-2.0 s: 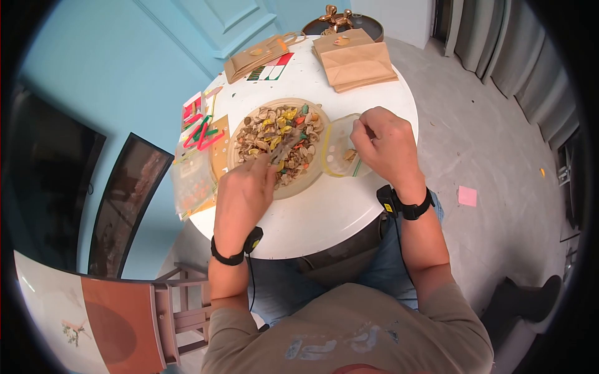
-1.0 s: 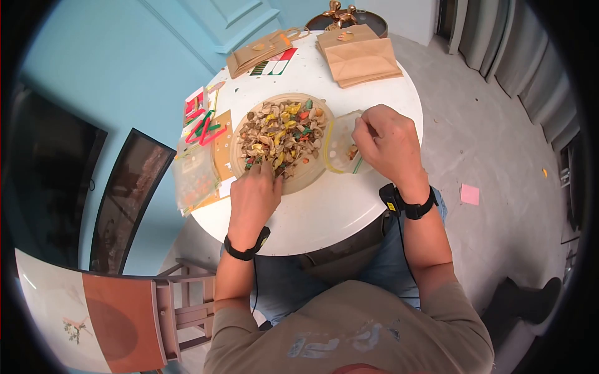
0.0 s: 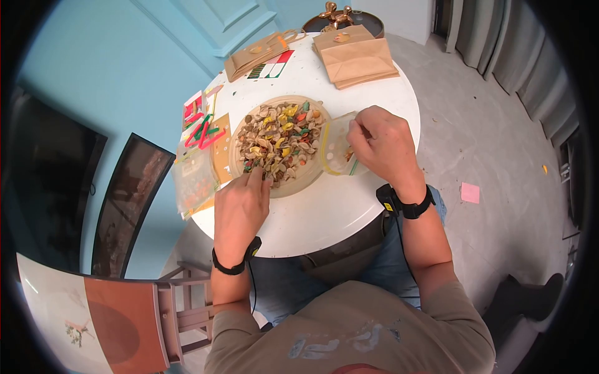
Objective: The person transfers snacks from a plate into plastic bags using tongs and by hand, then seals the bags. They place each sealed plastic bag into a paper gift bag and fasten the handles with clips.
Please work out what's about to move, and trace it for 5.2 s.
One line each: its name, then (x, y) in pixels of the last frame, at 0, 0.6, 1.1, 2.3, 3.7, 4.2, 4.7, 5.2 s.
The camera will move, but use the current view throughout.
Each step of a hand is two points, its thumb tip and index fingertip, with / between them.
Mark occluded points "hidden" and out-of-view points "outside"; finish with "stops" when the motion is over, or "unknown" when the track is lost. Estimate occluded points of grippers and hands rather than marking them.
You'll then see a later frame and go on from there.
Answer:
metal tongs: (267, 169) (316, 167) (258, 188) (272, 160) (250, 182) (254, 177) (284, 158) (312, 174)
left hand: (266, 182)/(260, 174) (313, 182)/(306, 163) (263, 202)/(252, 190) (265, 177)/(260, 172) (253, 191)/(243, 189) (255, 192)/(247, 193) (278, 183)/(271, 167) (305, 192)/(294, 173)

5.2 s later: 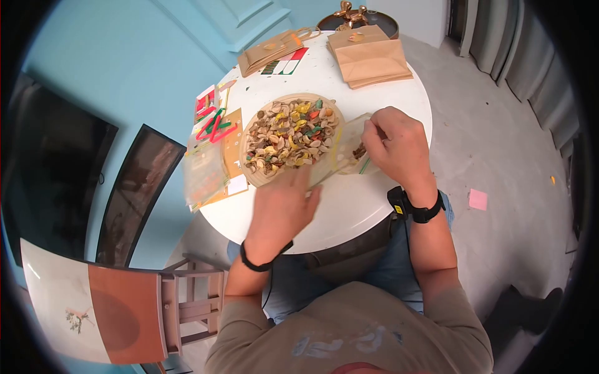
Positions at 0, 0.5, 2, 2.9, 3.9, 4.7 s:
metal tongs: (324, 171) (248, 176) (337, 170) (263, 170) (297, 164) (286, 170)
left hand: (316, 189)/(305, 170) (248, 189)/(240, 192) (332, 184)/(324, 163) (262, 183)/(252, 183) (295, 182)/(286, 173) (283, 186)/(275, 178)

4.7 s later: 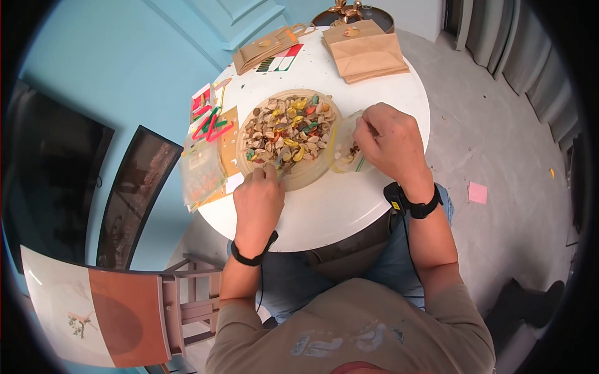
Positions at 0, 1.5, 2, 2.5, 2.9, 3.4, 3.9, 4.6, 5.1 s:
metal tongs: (282, 168) (325, 161) (314, 165) (269, 165) (256, 167) (254, 168) (257, 166) (268, 159) (309, 159)
clear zip bag with yellow rim: (347, 144) (349, 143) (378, 130) (376, 113) (342, 133) (344, 138) stops
left hand: (279, 184)/(270, 176) (316, 184)/(310, 163) (307, 180)/(298, 158) (270, 179)/(259, 163) (254, 185)/(244, 176) (255, 181)/(245, 180) (257, 177)/(249, 180) (268, 179)/(259, 167) (308, 168)/(300, 148)
right hand: (362, 122)/(368, 127) (363, 123)/(370, 128) (404, 90)/(406, 95) (395, 86)/(400, 91) (361, 102)/(367, 106) (370, 109)/(377, 116) stops

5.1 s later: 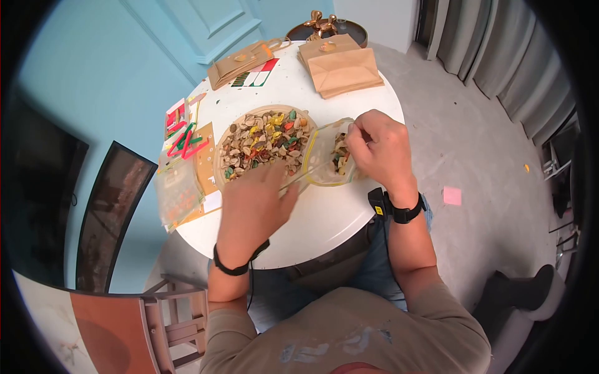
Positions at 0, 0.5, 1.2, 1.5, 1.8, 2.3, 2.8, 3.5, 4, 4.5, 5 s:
metal tongs: (294, 176) (268, 169) (269, 166) (262, 170) (270, 166) (266, 182) (233, 196) (253, 174) (246, 183) (295, 186) (290, 176)
left hand: (292, 185)/(285, 166) (265, 191)/(259, 181) (261, 185)/(261, 174) (257, 186)/(252, 180) (261, 185)/(255, 179) (259, 202)/(256, 205) (232, 213)/(221, 213) (254, 188)/(243, 193) (244, 198)/(237, 204) (299, 199)/(286, 185) (292, 185)/(278, 177)

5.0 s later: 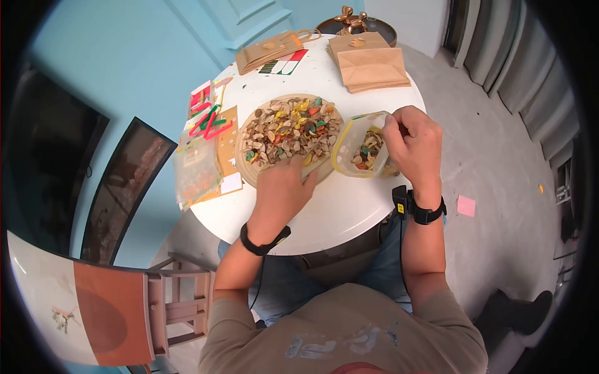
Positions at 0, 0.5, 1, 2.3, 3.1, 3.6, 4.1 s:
metal tongs: (312, 164) (291, 160) (287, 159) (291, 164) (311, 136) (299, 165) (290, 154)
left hand: (313, 173)/(300, 163) (292, 169)/(279, 170) (283, 170)/(275, 174) (292, 180)/(278, 178) (307, 144)/(291, 146) (307, 176)/(292, 175) (292, 166)/(279, 168)

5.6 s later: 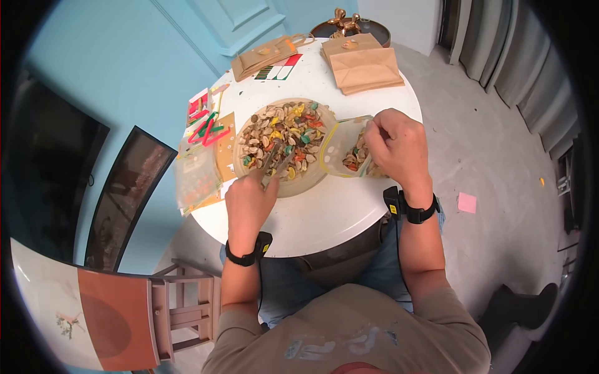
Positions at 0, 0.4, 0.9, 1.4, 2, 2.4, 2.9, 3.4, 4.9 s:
metal tongs: (275, 163) (279, 163) (275, 169) (294, 159) (268, 179) (264, 188) (267, 170) (264, 170) (258, 183)
left hand: (276, 179)/(263, 181) (280, 175)/(270, 180) (276, 179)/(266, 181) (290, 182)/(276, 175) (273, 196)/(260, 191) (270, 202)/(257, 195) (270, 181)/(259, 185) (268, 181)/(260, 183) (259, 199)/(246, 202)

